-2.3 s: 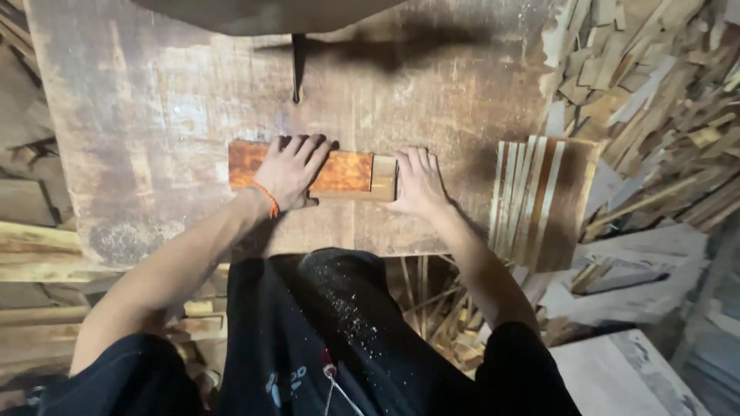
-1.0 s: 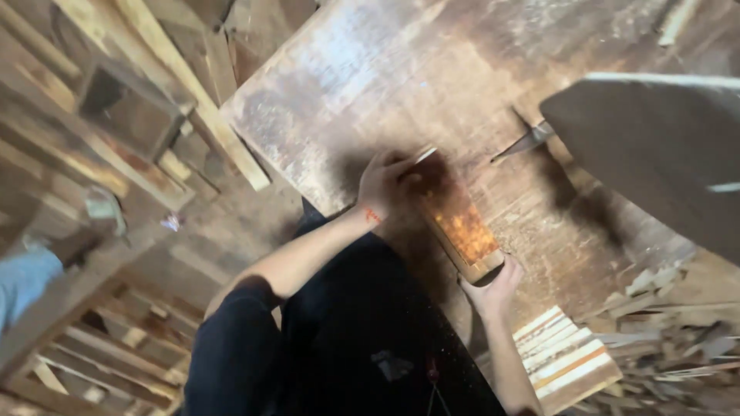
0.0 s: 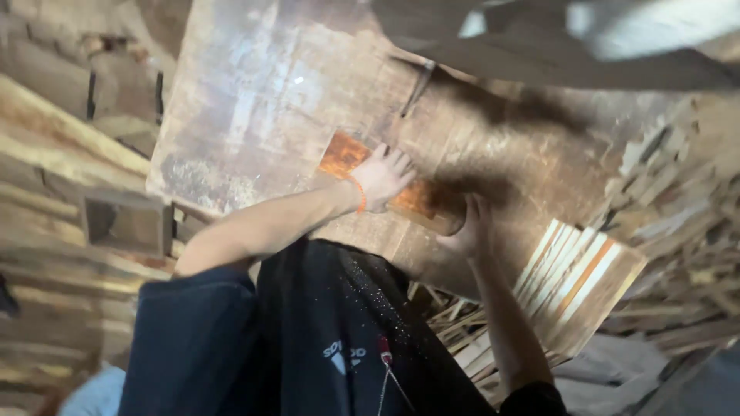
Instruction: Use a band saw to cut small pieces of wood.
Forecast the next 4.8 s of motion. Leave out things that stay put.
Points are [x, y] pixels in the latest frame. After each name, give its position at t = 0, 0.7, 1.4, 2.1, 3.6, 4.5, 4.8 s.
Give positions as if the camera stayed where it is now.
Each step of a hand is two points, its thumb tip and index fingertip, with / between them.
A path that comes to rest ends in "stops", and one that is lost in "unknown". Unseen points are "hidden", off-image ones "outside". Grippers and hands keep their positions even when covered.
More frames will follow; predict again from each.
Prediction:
small stack of planks with orange top: [391, 183] [379, 155] [382, 153] [366, 118] [342, 269] [664, 352] [661, 345]
left hand: [383, 208]/[411, 169] [373, 186]/[399, 133] [371, 154]/[391, 119] [376, 152]/[394, 100] [283, 265]/[278, 262] [689, 307]/[668, 290] [701, 307]/[671, 286]
right hand: [438, 235]/[466, 195] [427, 208]/[452, 168] [418, 205]/[448, 158] [425, 173]/[437, 153] [392, 290]/[403, 278] [630, 400]/[627, 395] [629, 400]/[624, 389]

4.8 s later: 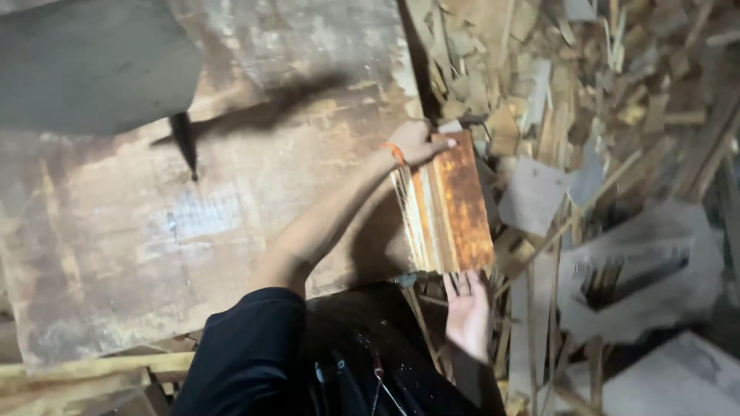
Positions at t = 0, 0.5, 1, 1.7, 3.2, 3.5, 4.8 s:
small stack of planks with orange top: [462, 202] [442, 176] hidden hidden hidden hidden [311, 277]
wide orange-brown wooden board: hidden hidden hidden hidden outside outside [124, 348]
left hand: [452, 142]/[433, 144] [428, 114]/[417, 114] [153, 390]/[161, 371] [135, 401]/[143, 397] outside outside outside/[83, 409]

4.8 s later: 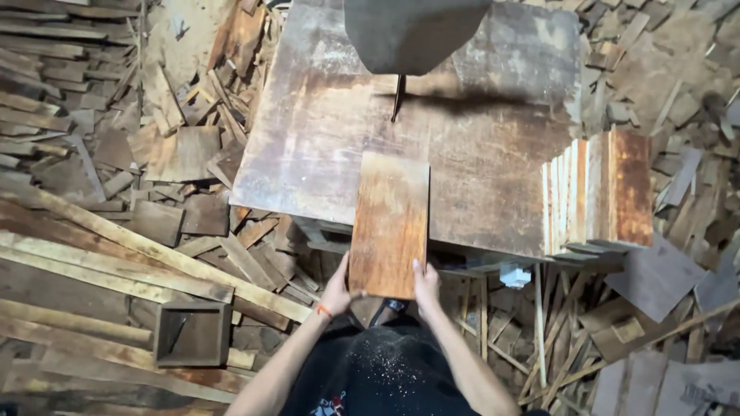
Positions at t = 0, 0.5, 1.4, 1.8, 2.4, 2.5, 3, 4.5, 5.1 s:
wide orange-brown wooden board: [390, 226] [349, 224] [388, 220] [396, 191] [398, 182] [398, 179] [397, 174] [400, 96] [401, 96]
left hand: [365, 289]/[348, 250] [329, 240]/[332, 221] [356, 282]/[339, 253] [355, 255]/[352, 231] [356, 246]/[358, 226] [357, 246]/[359, 225] [354, 238]/[358, 220] [364, 129]/[369, 117] [361, 139]/[368, 124]
right hand: [415, 260]/[412, 262] [409, 240]/[428, 198] [401, 283]/[424, 262] [413, 261]/[428, 241] [411, 259]/[419, 234] [412, 257]/[419, 233] [412, 251]/[419, 226] [420, 142]/[424, 117] [418, 154]/[423, 129]

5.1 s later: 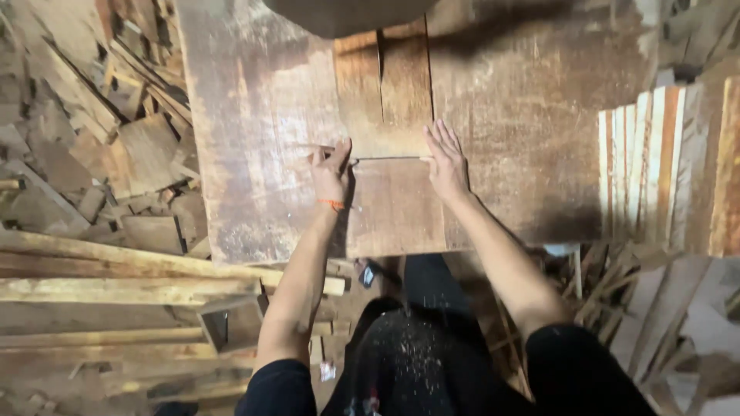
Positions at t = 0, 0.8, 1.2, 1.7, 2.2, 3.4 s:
narrow orange-brown plank: hidden [339, 58] [334, 62] [315, 156] [361, 234] [379, 202]
narrow orange-brown plank: hidden [432, 45] [432, 46] [486, 218] [423, 233] [381, 221]
left hand: [346, 158]/[349, 138] [327, 80]/[316, 61] [353, 85]/[307, 51] [318, 243]/[300, 211] [436, 297]/[446, 287] [330, 211]/[316, 203]
right hand: [426, 156]/[426, 125] [451, 78]/[459, 48] [419, 80]/[444, 37] [523, 293]/[539, 257] [416, 268]/[424, 200] [441, 233]/[439, 183]

